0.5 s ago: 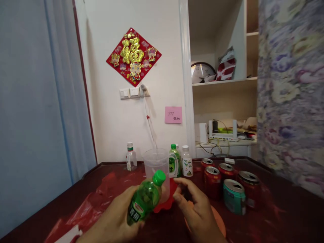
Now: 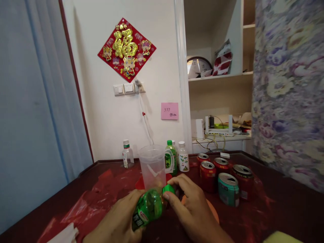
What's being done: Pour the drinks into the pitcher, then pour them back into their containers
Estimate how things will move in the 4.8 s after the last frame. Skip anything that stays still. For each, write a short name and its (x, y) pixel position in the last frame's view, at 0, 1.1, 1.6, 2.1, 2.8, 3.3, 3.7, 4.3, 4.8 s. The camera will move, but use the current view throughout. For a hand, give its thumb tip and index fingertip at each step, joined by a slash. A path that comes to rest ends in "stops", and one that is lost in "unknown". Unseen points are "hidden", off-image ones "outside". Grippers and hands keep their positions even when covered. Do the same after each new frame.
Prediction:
green tea bottle: (150, 207) (143, 213) (131, 199) (132, 144) (137, 137) (141, 134) (140, 132) (136, 138) (136, 182)
green bottle cap: (169, 192) (160, 197) (167, 188) (166, 188) (168, 185) (169, 184) (169, 184) (170, 182) (171, 181)
left hand: (145, 223)/(155, 202) (136, 229)/(146, 212) (127, 221)/(140, 197) (120, 151)/(128, 140) (136, 135)/(145, 134) (141, 132)/(149, 132) (141, 131)/(150, 131) (131, 140)/(140, 133) (122, 195)/(137, 176)
right hand: (168, 193)/(167, 193) (161, 207)/(158, 189) (169, 194)/(161, 182) (168, 193)/(161, 182) (170, 190)/(163, 179) (171, 189)/(164, 179) (170, 189)/(164, 178) (171, 188)/(166, 178) (171, 187)/(170, 175)

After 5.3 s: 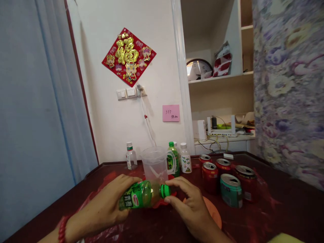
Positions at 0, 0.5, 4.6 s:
green tea bottle: (141, 194) (147, 195) (121, 160)
green tea bottle: (173, 159) (173, 159) (119, 173)
green bottle cap: (166, 191) (170, 192) (118, 147)
green bottle cap: (171, 144) (171, 144) (128, 151)
left hand: (125, 206)/(143, 187) (125, 209)/(145, 185) (127, 179)/(132, 163)
right hand: (169, 198)/(165, 186) (172, 185)/(169, 194) (163, 197)/(163, 197)

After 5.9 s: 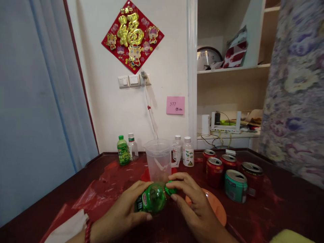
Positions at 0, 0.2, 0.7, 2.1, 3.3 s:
green tea bottle: (152, 198) (152, 198) (144, 185) (138, 123) (142, 134)
green bottle cap: (171, 189) (170, 187) (181, 180) (181, 180) (184, 174)
left hand: (155, 220)/(159, 185) (155, 222)/(159, 186) (146, 202)/(149, 172) (137, 123)/(149, 123) (139, 141)/(143, 128)
right hand: (176, 194)/(166, 188) (171, 197)/(170, 178) (183, 184)/(177, 174) (183, 183)/(177, 175) (184, 178)/(182, 168)

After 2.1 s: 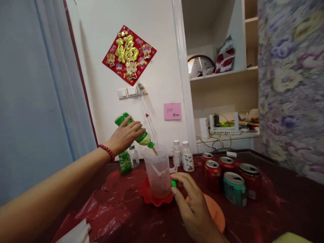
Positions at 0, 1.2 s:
green tea bottle: (135, 132) (140, 141)
green bottle cap: (174, 184) (178, 178)
left hand: (134, 132)/(145, 131) (137, 149)/(140, 136)
right hand: (176, 187)/(170, 179) (177, 182)/(176, 172)

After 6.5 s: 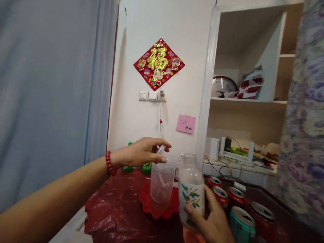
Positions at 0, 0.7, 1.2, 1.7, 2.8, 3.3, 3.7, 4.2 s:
clear bottle with white leaf-print label: (191, 192) (181, 163) (175, 159) (163, 153) (171, 155) (169, 169) (174, 175) (175, 172)
white bottle cap: (161, 151) (106, 140) (92, 140) (101, 144) (129, 151) (144, 158) (151, 167) (146, 161)
left hand: (168, 159)/(173, 151) (116, 135)/(119, 135) (104, 133)/(105, 134) (113, 138)/(113, 139) (143, 152)/(142, 147) (155, 163)/(156, 154) (160, 174)/(162, 161) (159, 163)/(163, 151)
right hand: (186, 202)/(193, 182) (201, 171)/(192, 156) (199, 162)/(187, 152) (190, 149)/(178, 144) (189, 162)/(184, 148) (185, 181)/(177, 162) (191, 187)/(181, 167) (182, 185)/(181, 162)

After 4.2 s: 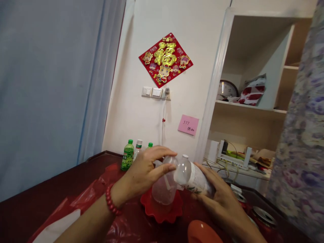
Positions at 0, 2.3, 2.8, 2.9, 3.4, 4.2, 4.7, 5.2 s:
clear bottle with white leaf-print label: (193, 178) (142, 159) (136, 163) stops
clear bottle with white and red label: (184, 163) (187, 167) (202, 180) (203, 190) (200, 183) (193, 158) (190, 155) (189, 145)
white bottle cap: (172, 165) (143, 146) (141, 148) (141, 148) (141, 148) (141, 148) (141, 148) hidden
white bottle cap: (185, 157) (189, 154) (197, 158) (197, 167) (189, 155) (151, 128) (131, 135) (132, 135)
left hand: (176, 166)/(180, 153) (145, 150)/(148, 142) (195, 165)/(206, 150) (200, 173)/(214, 165) (203, 165)/(195, 152) (155, 126)/(156, 128) (129, 129)/(132, 131) (126, 128)/(130, 130)
right hand: (196, 191)/(193, 165) (186, 162)/(188, 161) (201, 185)/(194, 166) (203, 197)/(192, 173) (203, 191)/(190, 169) (202, 165)/(194, 152) (198, 155)/(187, 147) (192, 148)/(181, 142)

